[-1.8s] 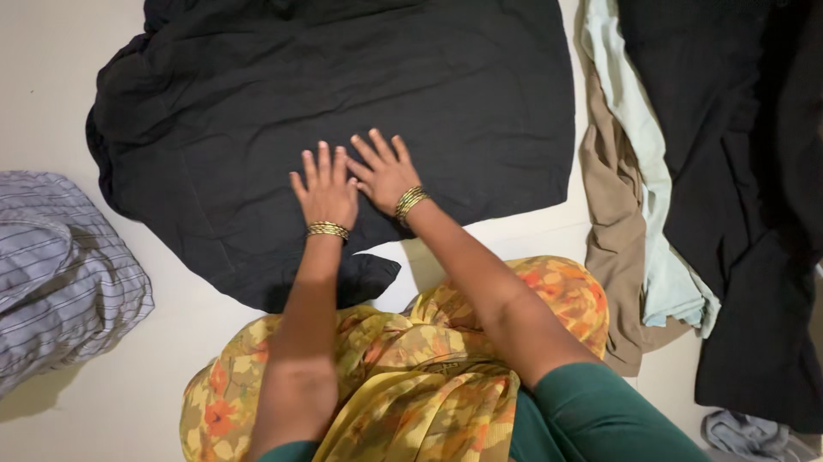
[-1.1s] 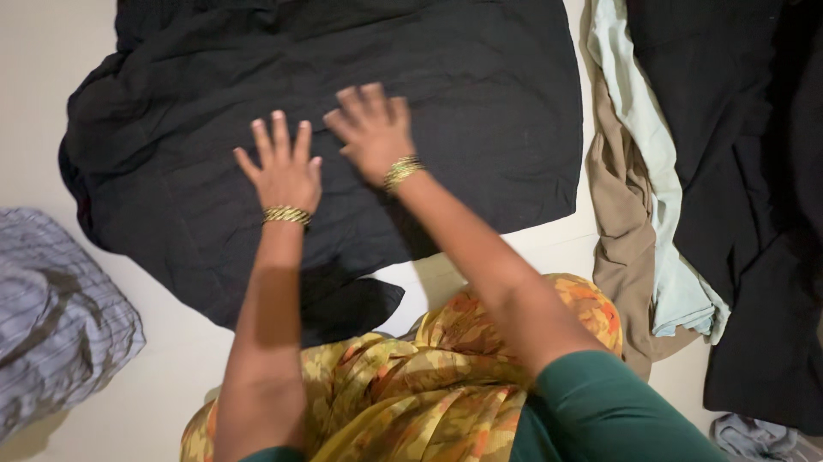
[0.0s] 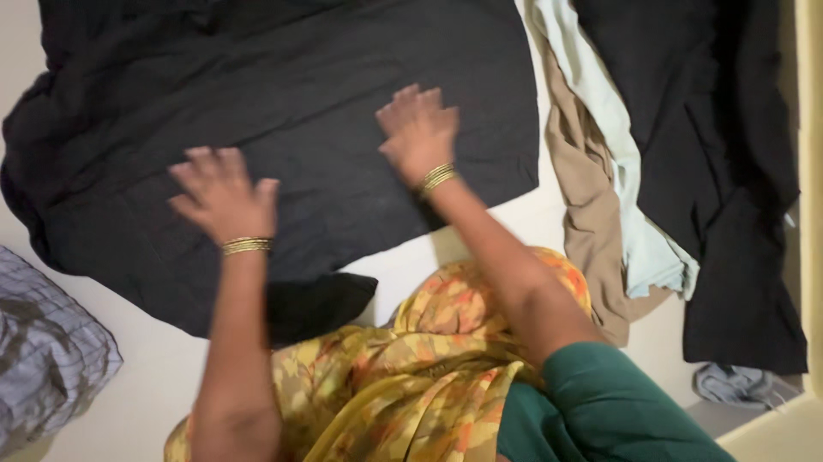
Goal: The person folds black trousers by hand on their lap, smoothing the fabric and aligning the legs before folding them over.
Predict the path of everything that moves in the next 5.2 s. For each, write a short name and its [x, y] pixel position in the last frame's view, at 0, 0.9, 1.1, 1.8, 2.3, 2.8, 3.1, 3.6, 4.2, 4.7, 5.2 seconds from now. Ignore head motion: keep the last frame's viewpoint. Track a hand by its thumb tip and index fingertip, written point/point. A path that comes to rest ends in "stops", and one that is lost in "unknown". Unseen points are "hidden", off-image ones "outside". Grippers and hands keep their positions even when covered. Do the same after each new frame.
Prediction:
black long-sleeved shirt: [283, 122] [303, 147] [307, 160] [309, 178] [307, 177] [287, 141] [288, 117] [289, 114] [290, 104] [282, 90] [292, 94]
left hand: [273, 186]/[225, 152] [340, 295]/[304, 265] [361, 353]/[313, 302] [256, 350]/[260, 322] [202, 359]/[207, 331] [98, 238]/[109, 220] [133, 185]/[90, 160] [230, 218]/[155, 186] [111, 214]/[110, 203] [110, 191]/[12, 167] [178, 245]/[163, 244]
right hand: [392, 152]/[391, 116] [483, 192]/[500, 186] [512, 183]/[525, 178] [531, 196]/[541, 200] [548, 185]/[552, 176] [521, 136]/[522, 122] [507, 123]/[524, 99] [502, 109]/[514, 95] [519, 89]/[517, 92] [517, 71]/[526, 53] [483, 145]/[495, 131]

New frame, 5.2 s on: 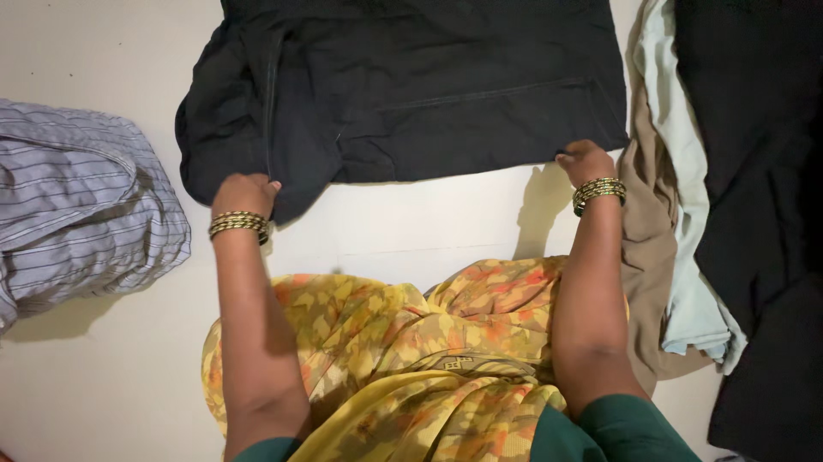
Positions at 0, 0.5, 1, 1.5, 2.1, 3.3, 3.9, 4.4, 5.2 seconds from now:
black long-sleeved shirt: [405, 74] [396, 68] [392, 72] [396, 73] [408, 108] [390, 114] [400, 111] stops
left hand: [278, 183]/[264, 181] [142, 117]/[139, 99] [264, 230]/[238, 196] [213, 195]/[207, 174] [211, 184]/[206, 180] [237, 187]/[193, 171] [287, 168]/[283, 154] [229, 142]/[221, 146] [227, 181]/[212, 180]
right hand: [560, 158]/[573, 147] [558, 160]/[570, 153] [570, 155]/[569, 173] [589, 145]/[589, 151] [626, 160]/[636, 154] [453, 212]/[455, 176] [434, 202]/[429, 172] unknown

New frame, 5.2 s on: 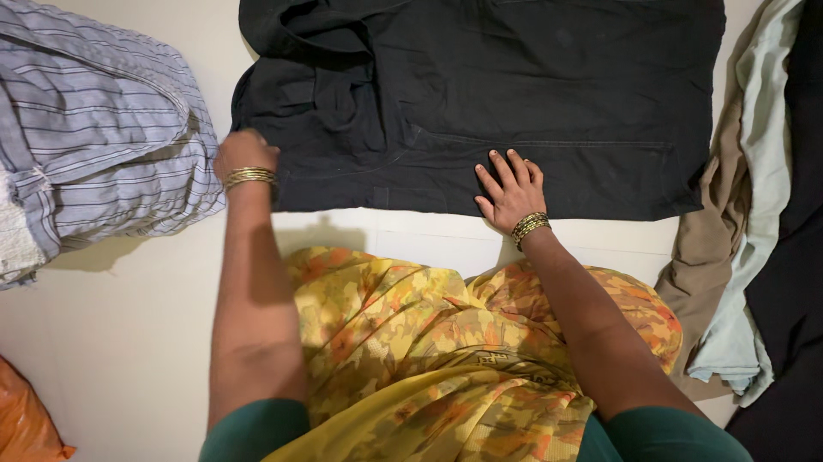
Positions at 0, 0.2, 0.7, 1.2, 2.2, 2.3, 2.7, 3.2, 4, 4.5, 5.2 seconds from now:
black long-sleeved shirt: [465, 96] [469, 94] [470, 96] [469, 97] [468, 97] [468, 98] [472, 105] [476, 96] [476, 107] [466, 116] [466, 116]
left hand: [278, 150]/[264, 146] [269, 153]/[260, 154] [285, 190]/[260, 187] [285, 176]/[266, 161] [279, 181]/[261, 173] [280, 180]/[262, 173] [314, 126]/[313, 125] [466, 185]/[459, 143] [463, 208]/[465, 172] [416, 206]/[389, 179] [448, 226]/[443, 196]
right hand: [478, 197]/[479, 168] [478, 198]/[479, 167] [478, 197]/[480, 166] [479, 197]/[480, 167] [478, 197]/[478, 163] [478, 197]/[479, 162] [474, 198]/[478, 163] [471, 189]/[474, 153] [479, 206]/[470, 175] [523, 218]/[527, 195] [511, 223]/[500, 199]

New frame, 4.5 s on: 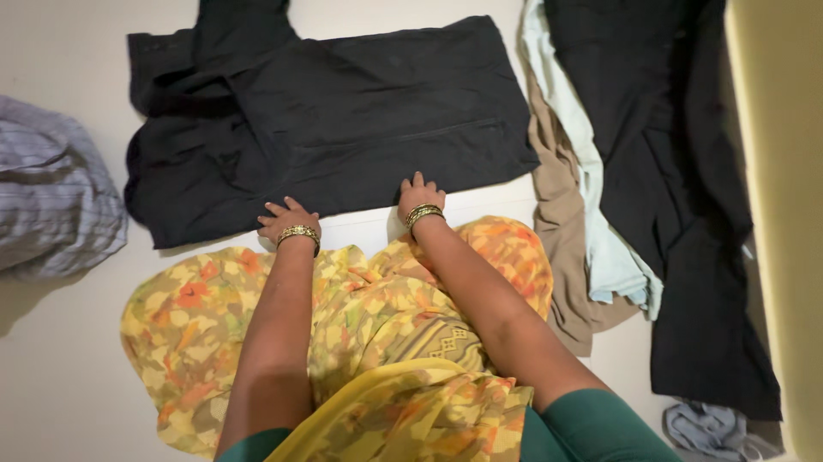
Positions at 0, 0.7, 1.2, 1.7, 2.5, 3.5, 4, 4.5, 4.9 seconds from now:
left hand: [316, 211]/[288, 194] [347, 220]/[337, 196] [348, 223]/[334, 195] [336, 221]/[317, 194] [334, 187]/[319, 177] [217, 81]/[188, 67] [267, 81]/[226, 50] [377, 245]/[380, 218] [332, 167]/[328, 156]
right hand: [408, 199]/[408, 182] [398, 204]/[386, 189] [398, 204]/[386, 189] [398, 196]/[396, 173] [389, 195]/[373, 178] [395, 216]/[377, 178] [395, 216]/[382, 179] [402, 148]/[398, 148] [387, 198]/[378, 184]

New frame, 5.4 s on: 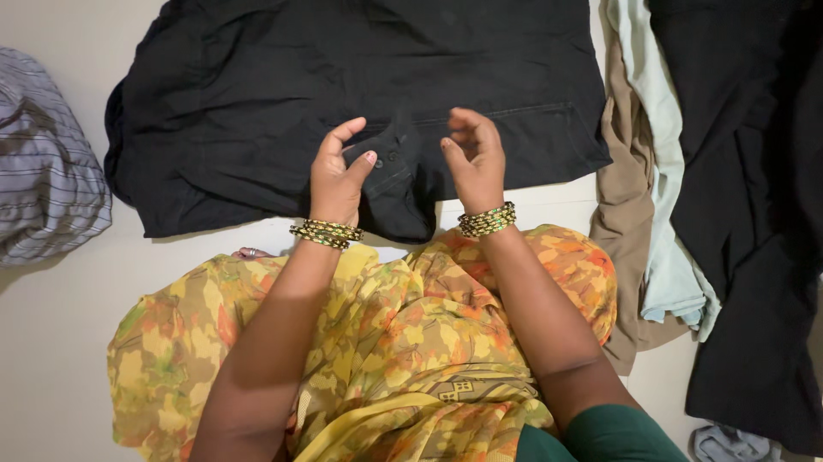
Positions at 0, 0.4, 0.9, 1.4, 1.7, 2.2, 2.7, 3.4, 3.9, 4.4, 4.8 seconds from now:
left hand: [376, 156]/[364, 122] [381, 161]/[381, 130] [377, 164]/[384, 169] [382, 166]/[382, 170] [385, 167]/[382, 168] [335, 146]/[341, 140] [379, 172]/[379, 148] [379, 179]/[390, 144] [381, 178]/[377, 160] [390, 183]/[376, 173] [387, 183]/[376, 177]
right hand: [445, 144]/[454, 115] [417, 164]/[406, 131] [409, 164]/[408, 141] [407, 171]/[390, 152] [405, 172]/[395, 156] [413, 158]/[412, 154] [397, 180]/[397, 173] [392, 180]/[395, 171] [391, 180]/[404, 178] [389, 184]/[396, 178] [391, 181]/[396, 174]

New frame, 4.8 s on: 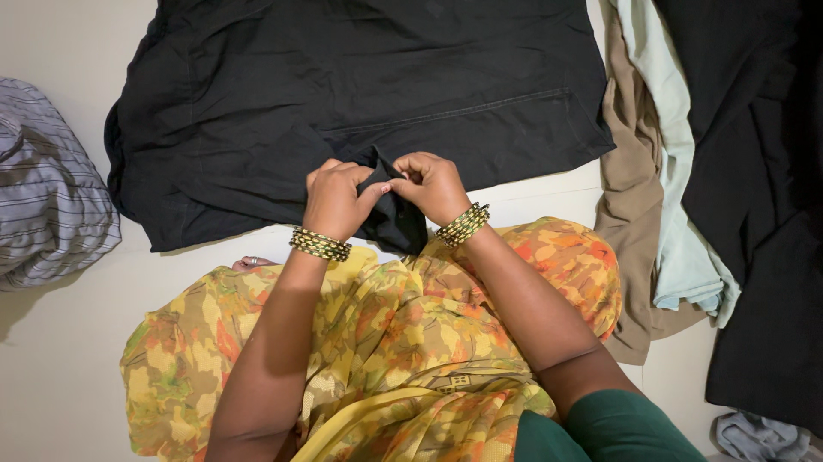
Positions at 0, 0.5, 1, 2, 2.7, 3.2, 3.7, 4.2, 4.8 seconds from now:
left hand: [387, 186]/[376, 181] [379, 180]/[370, 178] [384, 185]/[378, 180] [386, 177]/[375, 173] [384, 175]/[376, 172] [386, 178]/[376, 174] [380, 177]/[376, 166] [374, 176]/[370, 168] [378, 170]/[366, 175]
right hand: [392, 184]/[397, 176] [400, 177]/[398, 178] [401, 170]/[404, 178] [397, 175]/[395, 172] [398, 176]/[394, 175] [398, 177]/[397, 174] [393, 180]/[395, 178] [386, 178]/[392, 174] [400, 165]/[398, 162]

